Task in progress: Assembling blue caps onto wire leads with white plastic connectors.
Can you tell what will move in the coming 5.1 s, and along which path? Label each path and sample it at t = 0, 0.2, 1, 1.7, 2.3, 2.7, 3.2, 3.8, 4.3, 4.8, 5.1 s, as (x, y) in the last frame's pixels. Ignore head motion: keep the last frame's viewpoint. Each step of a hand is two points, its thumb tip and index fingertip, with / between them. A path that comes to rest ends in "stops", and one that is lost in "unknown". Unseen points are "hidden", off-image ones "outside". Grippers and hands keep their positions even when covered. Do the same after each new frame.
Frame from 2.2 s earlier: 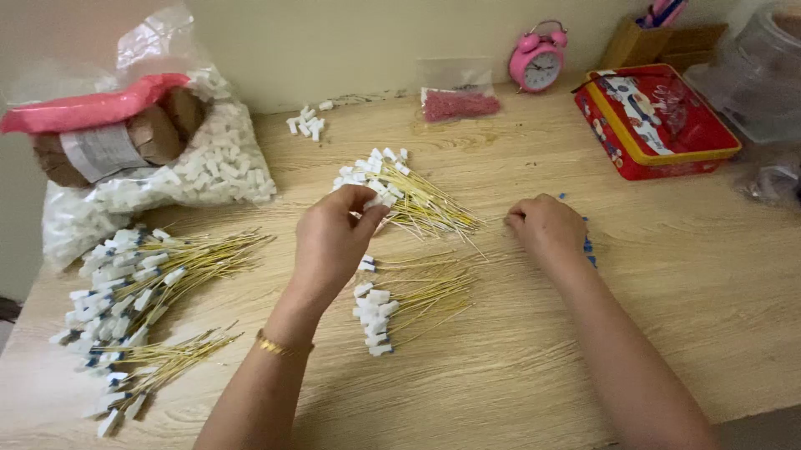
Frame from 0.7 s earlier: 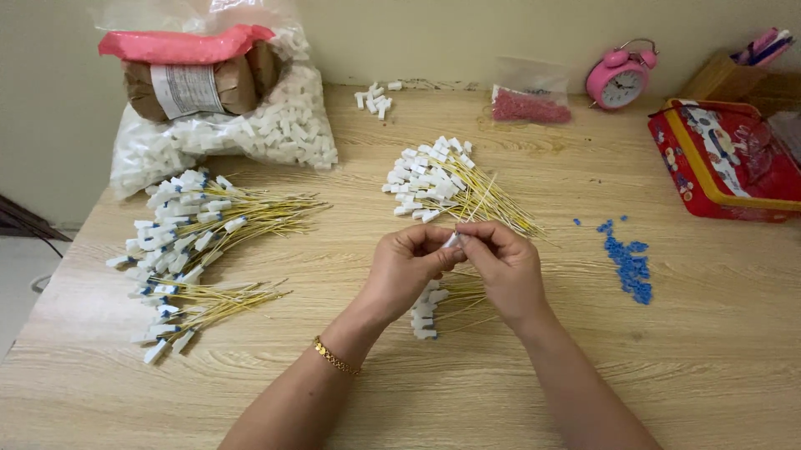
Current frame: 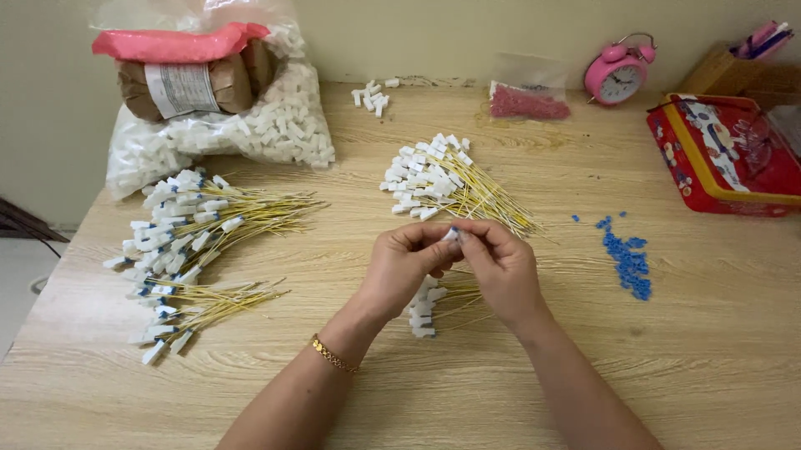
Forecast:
yellow wire lead with white connector: (451, 235) (450, 233) (453, 237) (424, 242) (424, 242) hidden hidden hidden hidden hidden hidden
yellow wire lead with white connector: hidden hidden hidden (432, 188) (436, 175) (443, 213) (469, 239) (463, 239) (459, 244) (421, 249) hidden
small blue cap: (457, 233) (454, 228) (456, 232) (433, 247) (433, 247) hidden hidden hidden hidden hidden hidden
small blue cap: hidden hidden hidden hidden hidden (511, 222) (479, 229) (467, 233) (466, 246) hidden hidden
left hand: (460, 245)/(455, 229) (456, 240)/(453, 226) (460, 241)/(458, 230) (436, 198)/(434, 185) (444, 175)/(432, 169) (451, 220)/(447, 201) (466, 254)/(463, 229) (472, 253)/(467, 231) (462, 249)/(461, 234) (431, 200)/(435, 191) (451, 198)/(457, 188)
right hand: (462, 237)/(452, 225) (464, 240)/(453, 228) (473, 250)/(462, 232) (597, 216)/(591, 209) (581, 215)/(583, 217) (517, 230)/(513, 212) (483, 230)/(481, 223) (477, 237)/(469, 229) (471, 252)/(462, 235) (595, 232)/(588, 217) (629, 222)/(627, 213)

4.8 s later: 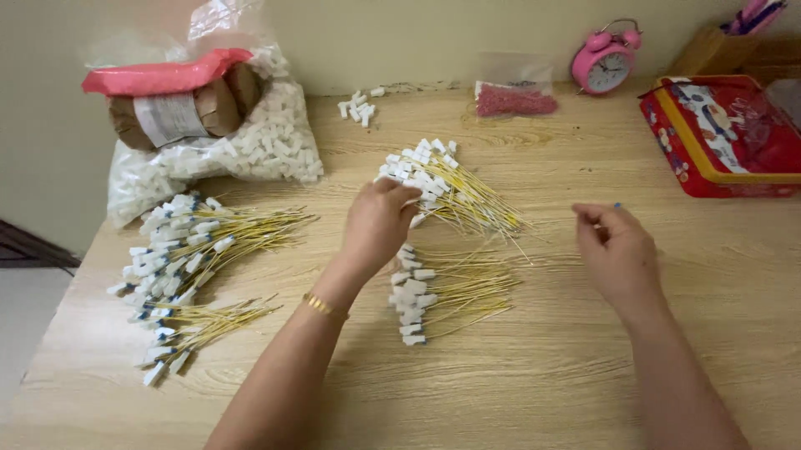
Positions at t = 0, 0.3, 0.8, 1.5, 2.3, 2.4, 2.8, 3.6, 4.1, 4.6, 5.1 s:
yellow wire lead with white connector: hidden (439, 189) (403, 207) (444, 236) (440, 240) (443, 250) (401, 247) hidden hidden hidden hidden
yellow wire lead with white connector: hidden hidden hidden hidden hidden hidden (382, 183) (434, 220) (447, 240) stops
small blue cap: hidden hidden hidden (442, 231) (439, 235) (445, 251) hidden hidden hidden hidden hidden
left hand: (414, 204)/(418, 195) (435, 201)/(441, 191) (390, 204)/(403, 200) (439, 245)/(443, 230) (441, 243)/(442, 231) (441, 260)/(444, 250) (377, 199)/(382, 183) (432, 232)/(430, 224) (443, 249)/(443, 235) stops
right hand: (581, 227)/(574, 212) (622, 213)/(621, 204) (589, 216)/(590, 217) (446, 232)/(441, 226) (448, 249)/(436, 234) (469, 238)/(462, 230) (606, 189)/(603, 182) (470, 232)/(470, 220) (453, 235)/(450, 229) (453, 237)/(449, 233) (447, 256)/(442, 241)

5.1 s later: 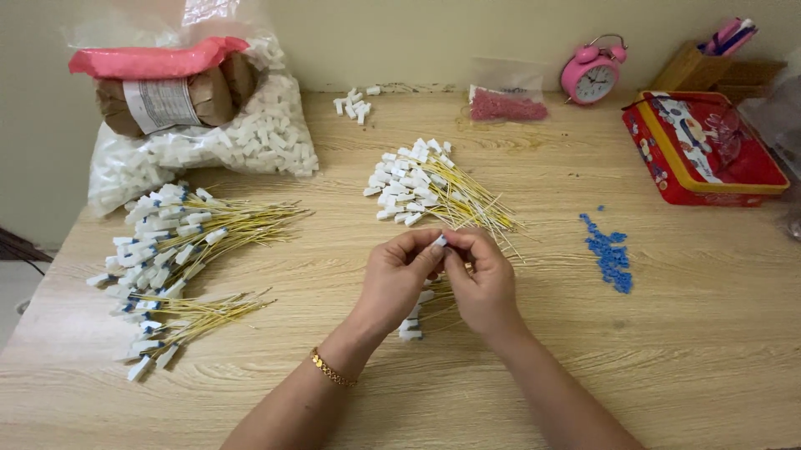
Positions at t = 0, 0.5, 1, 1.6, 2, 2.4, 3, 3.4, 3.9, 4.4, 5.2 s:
yellow wire lead with white connector: (439, 241) (461, 292) (461, 292) (461, 292) (461, 292) (461, 292) (461, 292) (461, 292) (456, 287) hidden hidden
yellow wire lead with white connector: hidden hidden (422, 194) (435, 227) (434, 231) (434, 236) (437, 239) (440, 236) (425, 267) hidden hidden
yellow wire lead with white connector: hidden hidden hidden hidden hidden hidden hidden hidden hidden (408, 207) (410, 224)
small blue cap: (443, 236) (464, 283) (464, 283) (464, 283) (464, 283) (464, 283) (464, 282) (465, 282) (465, 281) hidden hidden
left hand: (443, 248)/(445, 230) (431, 210)/(435, 189) (423, 203)/(421, 189) (428, 232)/(430, 215) (428, 239)/(431, 225) (436, 243)/(436, 226) (441, 245)/(441, 231) (443, 245)/(443, 230) (421, 265)/(422, 256) (401, 216)/(407, 204) (410, 238)/(407, 214)
right hand: (447, 252)/(442, 238) (591, 220)/(585, 209) (587, 220)/(590, 217) (474, 240)/(472, 229) (461, 232)/(460, 222) (453, 237)/(453, 227) (448, 245)/(444, 230) (454, 247)/(441, 234) (469, 286)/(463, 276) (473, 233)/(465, 219) (588, 197)/(594, 195)

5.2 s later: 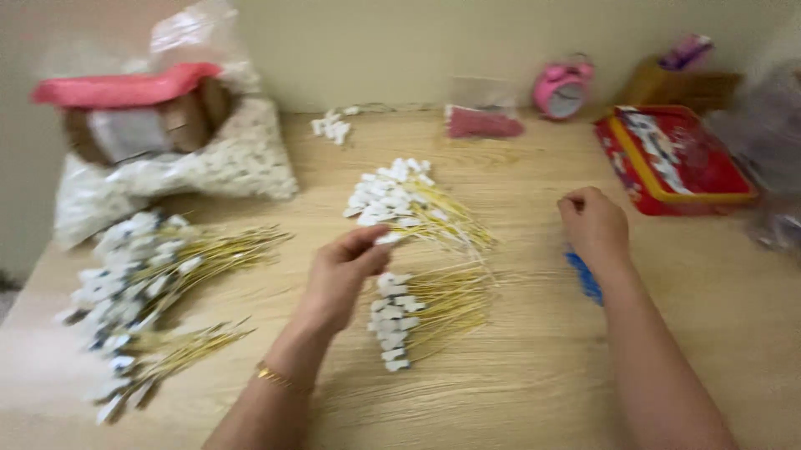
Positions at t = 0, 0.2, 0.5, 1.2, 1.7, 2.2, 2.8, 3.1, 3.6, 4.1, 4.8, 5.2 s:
yellow wire lead with white connector: (389, 238) (396, 243) (410, 251) (415, 252) (411, 255) hidden hidden hidden hidden hidden hidden hidden
yellow wire lead with white connector: hidden hidden hidden hidden hidden hidden (377, 168) (350, 162) (409, 251) (419, 254) stops
left hand: (389, 251)/(386, 228) (401, 253)/(395, 230) (417, 265)/(409, 237) (420, 265)/(416, 238) (413, 260)/(412, 238) (374, 228)/(379, 217) (368, 179)/(375, 168) (341, 169)/(350, 156) (420, 261)/(413, 241) (427, 264)/(424, 246) (424, 259)/(424, 244) (428, 266)/(426, 250)
right hand: (563, 206)/(569, 204) (460, 252)/(459, 238) (422, 245)/(424, 235) (425, 247)/(423, 241) (419, 260)/(411, 244) (574, 247)/(569, 232) (589, 233)/(587, 233) (573, 230)/(574, 233) (441, 258)/(438, 243) (437, 248)/(432, 241) stops

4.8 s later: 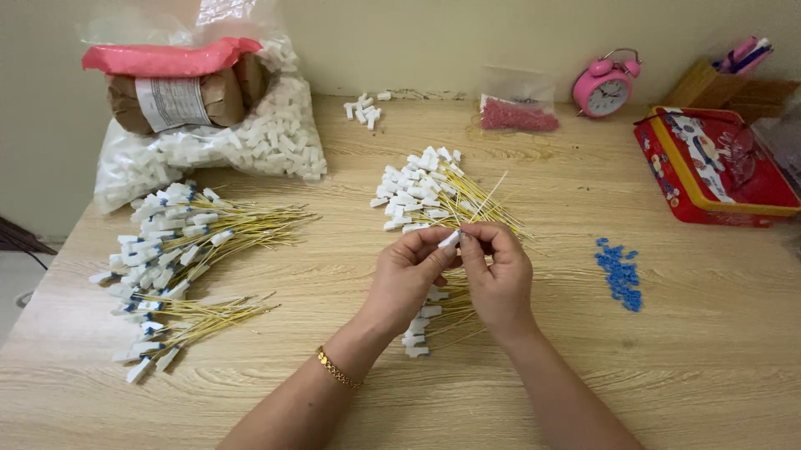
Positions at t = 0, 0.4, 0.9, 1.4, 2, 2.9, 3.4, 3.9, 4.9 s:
yellow wire lead with white connector: (449, 240) (450, 244) (448, 241) (451, 241) (424, 251) hidden hidden hidden hidden
yellow wire lead with white connector: hidden hidden hidden hidden hidden hidden (420, 187) (414, 190) (454, 226)
small blue cap: (459, 231) (456, 235) (452, 234) (455, 237) (430, 252) hidden hidden hidden hidden
left hand: (454, 247)/(454, 232) (458, 254)/(456, 238) (450, 249)/(452, 233) (448, 250)/(451, 232) (429, 265)/(432, 248) (409, 171)/(413, 160) (422, 199)/(423, 179) (416, 205)/(415, 189) (453, 238)/(451, 224)
right hand: (467, 236)/(463, 231) (465, 239)/(462, 235) (463, 247)/(451, 232) (469, 244)/(456, 235) (470, 265)/(458, 248) (480, 259)/(462, 250) (549, 305)/(533, 291) (586, 248)/(597, 244) (479, 228)/(471, 224)

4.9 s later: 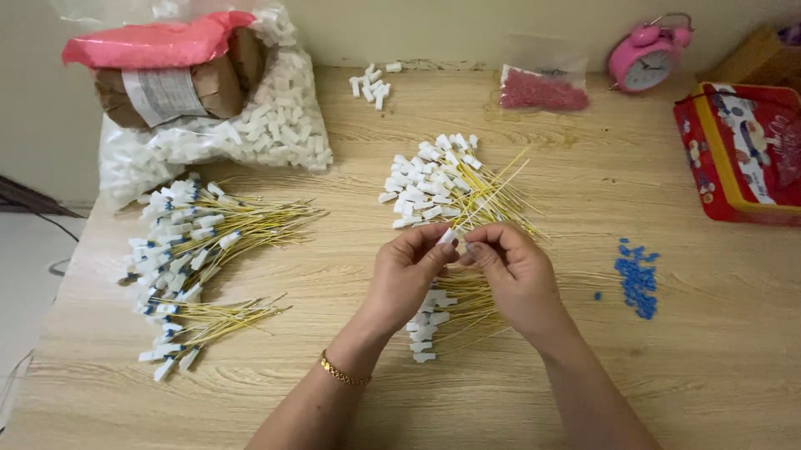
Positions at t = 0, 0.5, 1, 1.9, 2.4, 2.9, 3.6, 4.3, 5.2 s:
yellow wire lead with white connector: hidden hidden hidden hidden (487, 162) (466, 165) (457, 183) (465, 248) (458, 261)
small blue cap: hidden hidden hidden hidden hidden hidden hidden (474, 240) (463, 262)
left hand: (448, 248)/(447, 229) (463, 254)/(459, 232) (458, 255)/(459, 236) (479, 166)/(492, 153) (485, 161)/(486, 160) (456, 175)/(466, 171) (456, 196)/(456, 184) (489, 275)/(480, 242) (457, 275)/(465, 258)
right hand: (475, 243)/(467, 237) (465, 249)/(464, 237) (465, 256)/(455, 238) (667, 254)/(665, 242) (627, 246)/(631, 248) (607, 238)/(595, 222) (542, 243)/(540, 231) (483, 244)/(477, 239) (507, 284)/(496, 262)

